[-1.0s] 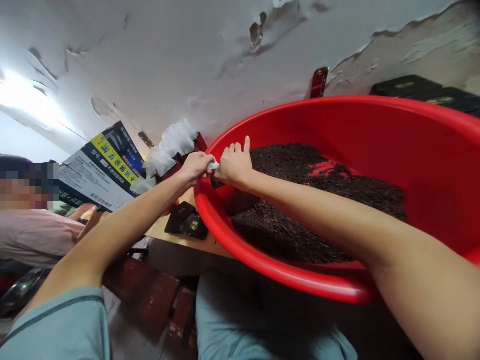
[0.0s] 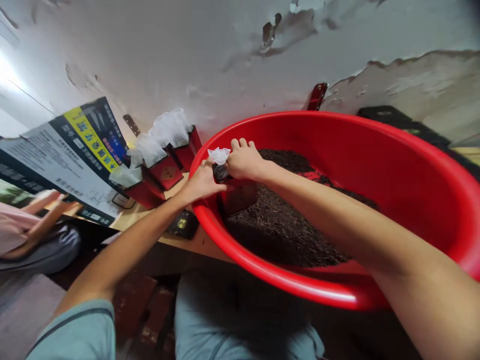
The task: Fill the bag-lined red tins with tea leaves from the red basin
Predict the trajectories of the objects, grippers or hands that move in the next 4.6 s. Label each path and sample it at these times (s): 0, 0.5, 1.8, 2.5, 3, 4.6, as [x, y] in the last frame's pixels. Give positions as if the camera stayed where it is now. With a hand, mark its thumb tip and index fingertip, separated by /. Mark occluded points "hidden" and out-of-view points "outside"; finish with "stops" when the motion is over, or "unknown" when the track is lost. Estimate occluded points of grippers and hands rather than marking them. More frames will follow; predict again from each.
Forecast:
red tea tin: [238, 196] [229, 192] [270, 195] [269, 198] [272, 197] [280, 201]
clear plastic liner bag: [219, 159] [231, 148] [275, 167] [265, 174] [265, 173] [285, 177]
left hand: [229, 189]/[226, 162] [219, 171]/[235, 157] [256, 195]/[270, 154] [256, 197]/[267, 158] [257, 197]/[267, 157] [279, 199]/[290, 191]
right hand: [224, 161]/[229, 158] [229, 159]/[220, 155] [265, 164]/[267, 169] [290, 181]/[274, 181] [286, 175]/[291, 186] [305, 201]/[294, 198]

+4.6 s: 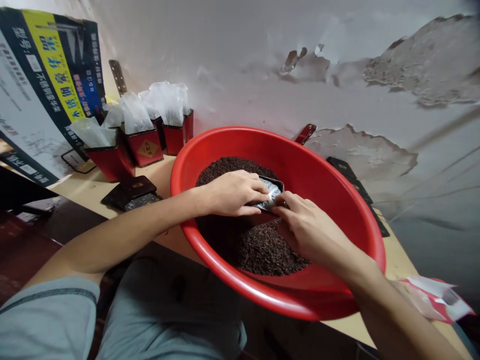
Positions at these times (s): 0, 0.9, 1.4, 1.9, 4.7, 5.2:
red tea tin: [259, 213] [246, 205] [240, 201] [240, 201] hidden outside
clear plastic liner bag: [270, 193] [254, 183] [246, 178] [245, 177] hidden hidden
black tin lid: [137, 187] [137, 192] [144, 187] [224, 156] hidden [410, 265]
left hand: [260, 211]/[270, 207] [125, 193]/[155, 178] [131, 193]/[155, 183] [220, 179]/[226, 137] [340, 334]/[373, 303] [302, 263]/[319, 232]

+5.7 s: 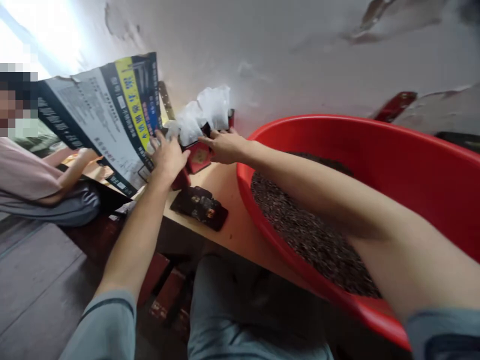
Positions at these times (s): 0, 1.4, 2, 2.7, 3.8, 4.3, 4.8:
red tea tin: [177, 174] hidden outside outside [442, 197] [422, 203] [442, 198]
clear plastic liner bag: [167, 136] hidden outside [478, 185] [462, 157] [426, 179] [446, 174]
right hand: [207, 159]/[195, 138] outside/[478, 142] [435, 171]/[440, 148] [401, 162]/[412, 171] [470, 166]/[453, 150] [447, 194]/[414, 167] [427, 188]/[398, 167]

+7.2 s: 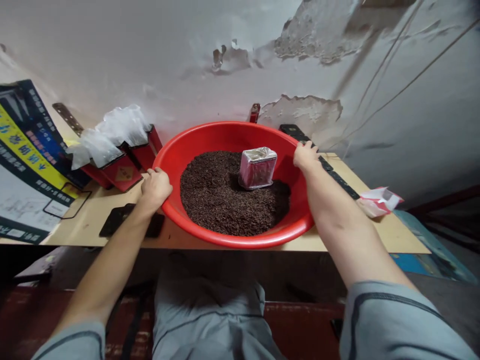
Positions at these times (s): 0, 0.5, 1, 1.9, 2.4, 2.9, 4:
red tea tin: [257, 171] [257, 171] [257, 171] [257, 171] [234, 198] [232, 195] [221, 189]
clear plastic liner bag: [259, 156] [259, 156] [259, 156] [259, 156] [234, 181] [234, 185] [223, 177]
large red basin: [234, 185] [224, 187] [224, 193] [223, 192] [223, 193] [219, 189] [223, 196]
left hand: [163, 184]/[154, 170] [157, 167]/[155, 160] [162, 187]/[140, 171] unknown

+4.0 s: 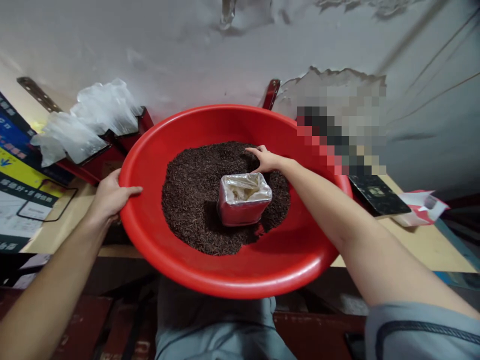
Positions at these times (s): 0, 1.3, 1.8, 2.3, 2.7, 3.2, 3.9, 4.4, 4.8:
large red basin: [231, 200] [216, 178] stops
handful of tea leaves: hidden hidden hidden hidden hidden [249, 144] [232, 156] [230, 163] hidden
left hand: [146, 186]/[139, 174] [205, 137]/[206, 127] [218, 147]/[218, 142] [218, 146]/[223, 143] [207, 144]/[214, 141] [214, 154]/[220, 154] [214, 150]/[219, 150] [209, 147]/[213, 146] [210, 148]/[214, 146]
right hand: [251, 176]/[246, 150] [251, 182]/[248, 158] [252, 179]/[252, 157] [255, 175]/[250, 159] [259, 169]/[247, 156] [252, 157]/[240, 141] [231, 175]/[223, 158] [223, 176]/[219, 168] [235, 168]/[228, 164]

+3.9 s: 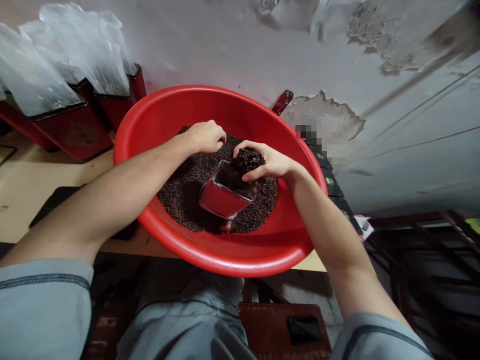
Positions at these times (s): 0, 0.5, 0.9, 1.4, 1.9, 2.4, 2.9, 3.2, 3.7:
handful of tea leaves: hidden hidden hidden hidden hidden [261, 157] [246, 164] [243, 167] [240, 170]
left hand: [221, 145]/[225, 146] [216, 140]/[219, 139] [218, 141]/[219, 140] [215, 141]/[216, 139] [216, 141]/[218, 139] [215, 141]/[219, 138] [214, 143]/[217, 142] stops
right hand: [244, 180]/[236, 158] [235, 179]/[230, 169] [248, 173]/[239, 166] [248, 196]/[257, 168] [250, 189]/[257, 170] [253, 168]/[253, 156] [233, 178]/[231, 160] [229, 175]/[227, 162] [225, 177]/[225, 166]

